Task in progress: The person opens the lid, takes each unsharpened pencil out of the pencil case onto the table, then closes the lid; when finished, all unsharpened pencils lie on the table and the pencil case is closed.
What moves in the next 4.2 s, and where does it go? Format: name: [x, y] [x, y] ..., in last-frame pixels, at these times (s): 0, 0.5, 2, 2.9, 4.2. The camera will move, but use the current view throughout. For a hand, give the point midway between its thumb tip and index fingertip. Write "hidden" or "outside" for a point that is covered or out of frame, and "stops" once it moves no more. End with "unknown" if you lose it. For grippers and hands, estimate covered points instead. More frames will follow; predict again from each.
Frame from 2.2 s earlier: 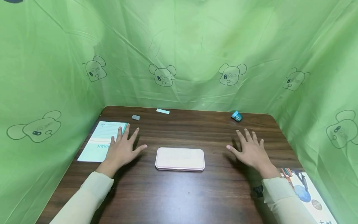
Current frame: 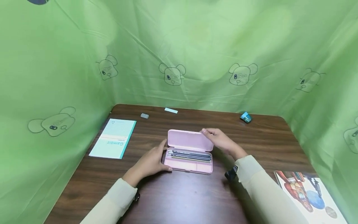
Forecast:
black pencil: hidden hidden [190, 154] [238, 136] [237, 138]
right hand: [200, 134] [205, 125] [197, 157] [244, 137] [196, 158]

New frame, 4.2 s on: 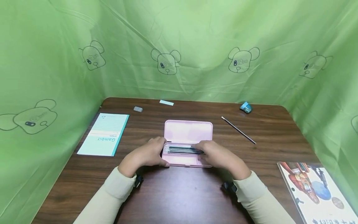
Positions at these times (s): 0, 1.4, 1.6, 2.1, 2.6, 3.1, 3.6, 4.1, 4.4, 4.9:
black pencil: [187, 149] [240, 121] [244, 127] [244, 131] stops
right hand: [194, 153] [245, 126] [249, 130] [250, 133] [230, 127] [195, 152] [196, 154] [195, 154] [195, 154] [198, 149]

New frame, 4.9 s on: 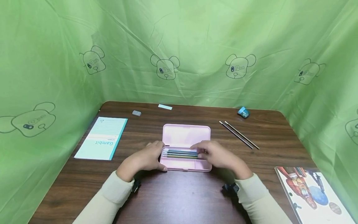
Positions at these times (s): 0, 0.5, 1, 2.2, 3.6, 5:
dark blue pencil: [186, 151] [244, 122] [244, 133] stops
black pencil: hidden hidden hidden [186, 155] [189, 146] [235, 132]
right hand: [196, 152] [249, 127] [251, 137] [196, 157] [201, 145] [243, 136]

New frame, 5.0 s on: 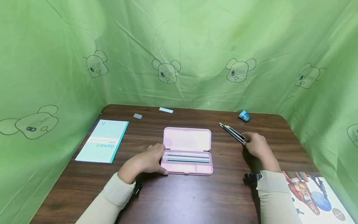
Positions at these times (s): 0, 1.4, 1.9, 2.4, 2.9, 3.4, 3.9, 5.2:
teal pencil: hidden [185, 158] [185, 159] [185, 158] [196, 137] [219, 126] [243, 132] [242, 140]
right hand: [244, 139] [192, 159] [191, 159] [193, 157] [206, 142] [227, 132] [248, 136] [196, 156]

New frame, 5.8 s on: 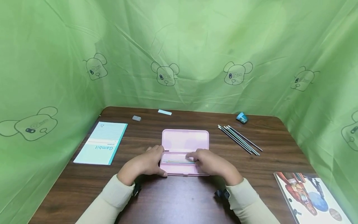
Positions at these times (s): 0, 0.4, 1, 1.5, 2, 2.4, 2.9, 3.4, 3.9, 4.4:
teal pencil: [185, 162] [185, 162] [207, 129] [225, 133] [227, 137] stops
right hand: [192, 161] [192, 160] [217, 136] [231, 139] [233, 143] [233, 144] [232, 143] [205, 148] [191, 162] [191, 163]

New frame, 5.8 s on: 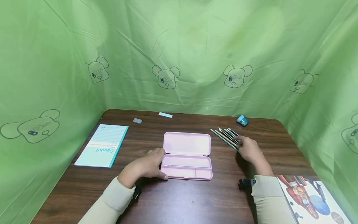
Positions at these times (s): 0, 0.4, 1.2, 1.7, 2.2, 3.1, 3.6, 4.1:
pale blue pencil: [187, 167] [187, 167] [187, 167] [187, 167] [186, 166] [197, 145] [228, 133] [234, 139]
right hand: [237, 143] [237, 145] [208, 148] [192, 164] [193, 168] [204, 149] [234, 139] [238, 144]

